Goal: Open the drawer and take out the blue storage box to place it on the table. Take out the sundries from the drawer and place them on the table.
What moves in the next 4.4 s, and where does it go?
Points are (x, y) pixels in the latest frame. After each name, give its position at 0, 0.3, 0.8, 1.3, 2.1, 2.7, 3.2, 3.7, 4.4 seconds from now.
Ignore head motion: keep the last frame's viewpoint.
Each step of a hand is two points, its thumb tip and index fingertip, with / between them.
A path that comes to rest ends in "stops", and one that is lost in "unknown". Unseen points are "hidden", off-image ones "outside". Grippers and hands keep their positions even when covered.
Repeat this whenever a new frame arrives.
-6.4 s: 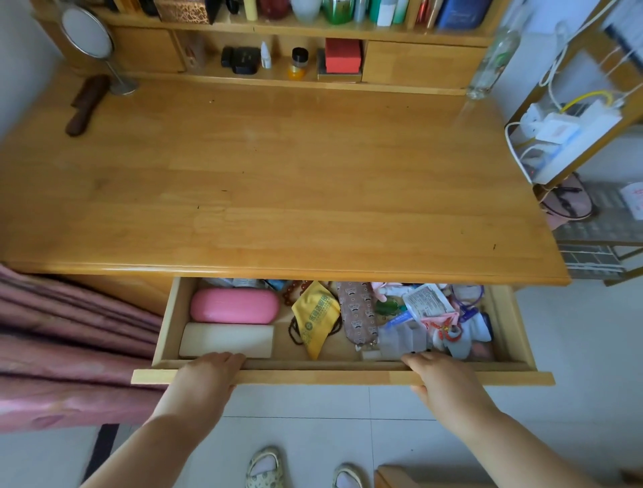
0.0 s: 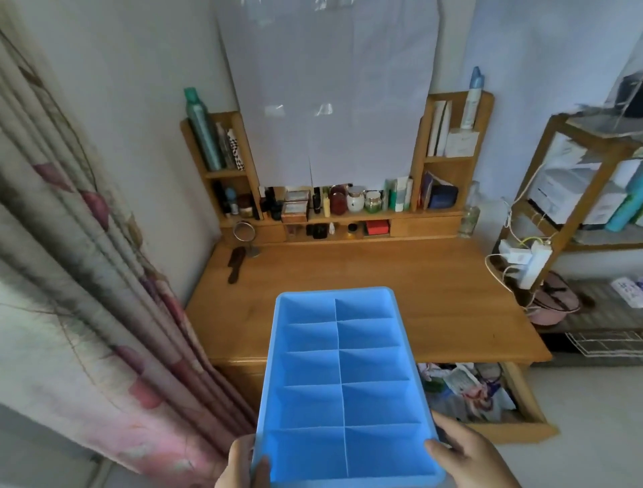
wooden drawer: (457, 397) (457, 397) (457, 397) (457, 397) (457, 397) (404, 410) (412, 423) (405, 421) (405, 421)
blue compartment storage box: hidden (314, 317) (313, 276) (344, 285) (390, 300) stops

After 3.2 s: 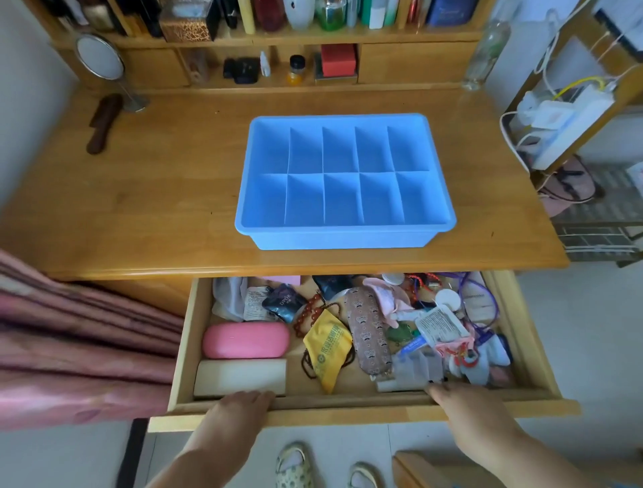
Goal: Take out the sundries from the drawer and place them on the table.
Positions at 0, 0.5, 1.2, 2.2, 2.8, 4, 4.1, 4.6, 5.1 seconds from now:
wooden drawer: (360, 347) (346, 348) stops
patterned mauve glasses case: (367, 331) (367, 331) (367, 331) (349, 323) (241, 377) stops
yellow cloth: (328, 346) (328, 346) (321, 343) (277, 346) (277, 346) (487, 234) (482, 223) (464, 243) (464, 243)
left hand: (245, 479)/(270, 417) (284, 425)/(281, 382) (234, 371)/(238, 364) (203, 366)/(199, 332) (212, 356)/(211, 336) (260, 367)/(249, 351) (260, 368)/(248, 352) (255, 368)/(251, 353) (248, 373)/(250, 363)
right hand: (459, 402)/(425, 381) (408, 431)/(402, 384) (324, 367)/(323, 358) (333, 340)/(353, 297) (287, 347)/(281, 330) (535, 216)/(524, 209) (517, 213)/(515, 205) (306, 333)/(303, 330) (227, 316)/(242, 297)

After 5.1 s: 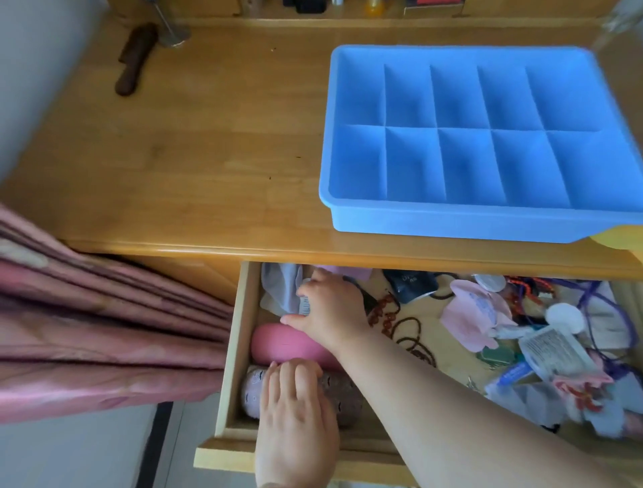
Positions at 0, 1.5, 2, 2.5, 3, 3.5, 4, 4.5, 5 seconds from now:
grey-blue cloth: (282, 287) outside stops
pale pink cloth: (476, 314) (476, 314) (463, 313) outside outside stops
pink and blue cloth bunch: (590, 394) (590, 394) (590, 394) (590, 394) (590, 394) (586, 384) (602, 352) (594, 358) outside
left hand: (314, 392)/(316, 378) (317, 391)/(309, 373) (318, 388)/(319, 371) (320, 393)/(318, 372) (323, 397)/(316, 376) (437, 408)/(418, 389) (434, 411)/(416, 388) (429, 409)/(416, 389) (427, 407)/(415, 386)
right hand: (282, 311)/(298, 287) outside (479, 308)/(477, 299) outside outside (611, 362)/(604, 365) (641, 395)/(639, 400) (617, 399)/(617, 400) outside

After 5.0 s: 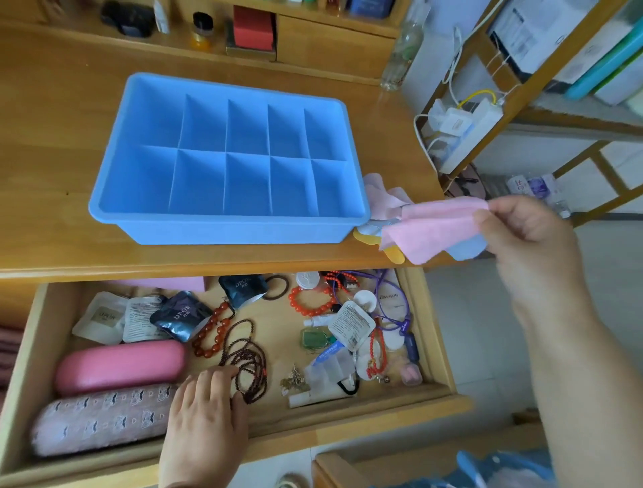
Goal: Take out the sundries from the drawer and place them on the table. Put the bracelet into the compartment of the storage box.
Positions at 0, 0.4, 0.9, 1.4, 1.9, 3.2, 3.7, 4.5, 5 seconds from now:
pink and blue cloth bunch: (438, 228) (433, 142) (384, 192) stops
dark red bead bracelet: (212, 329) (212, 329) (212, 329) (212, 329) (210, 334) (154, 198) stops
orange bead bracelet: (311, 299) (311, 299) (311, 299) (311, 299) (311, 299) (311, 299) (311, 299) (305, 302) (201, 231)
left hand: (232, 396)/(227, 380) (231, 395)/(229, 376) (229, 396)/(233, 379) (173, 395)/(180, 381) (163, 390)/(171, 369) (125, 402)/(129, 375) (147, 402)/(149, 385) (163, 396)/(165, 376) (164, 397)/(162, 375)
right hand: (476, 211)/(471, 209) (483, 123)/(480, 116) (361, 276)/(361, 270) (261, 348)/(259, 344) (214, 353)/(204, 345) (160, 160)/(143, 153) (273, 328)/(263, 324) (303, 309)/(302, 302) (190, 189)/(181, 202)

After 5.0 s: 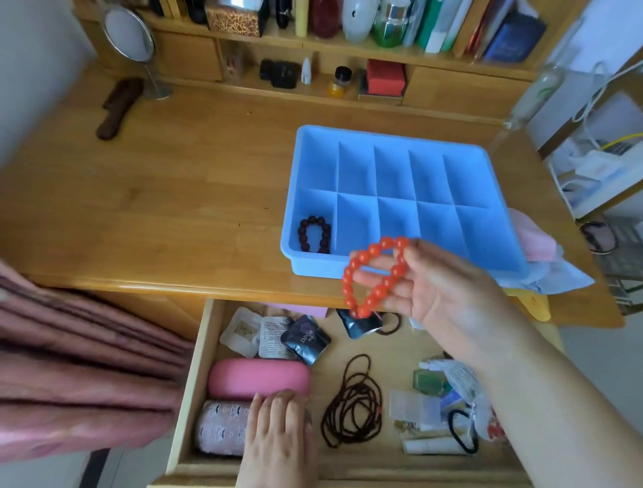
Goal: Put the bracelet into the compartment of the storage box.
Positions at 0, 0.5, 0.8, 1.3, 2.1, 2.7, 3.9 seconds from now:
orange bead bracelet: (375, 276) (325, 225) (315, 234) stops
left hand: (305, 421)/(304, 399) (303, 420)/(302, 412) (303, 420)/(303, 407) (303, 427)/(301, 406) (304, 428)/(298, 402) (304, 426)/(300, 398) (305, 430)/(305, 400)
right hand: (403, 247)/(371, 251) (325, 198)/(322, 208) (369, 200)/(354, 196) (438, 417)/(428, 407) (537, 412)/(526, 404) (518, 426)/(526, 431) (373, 239)/(368, 235)

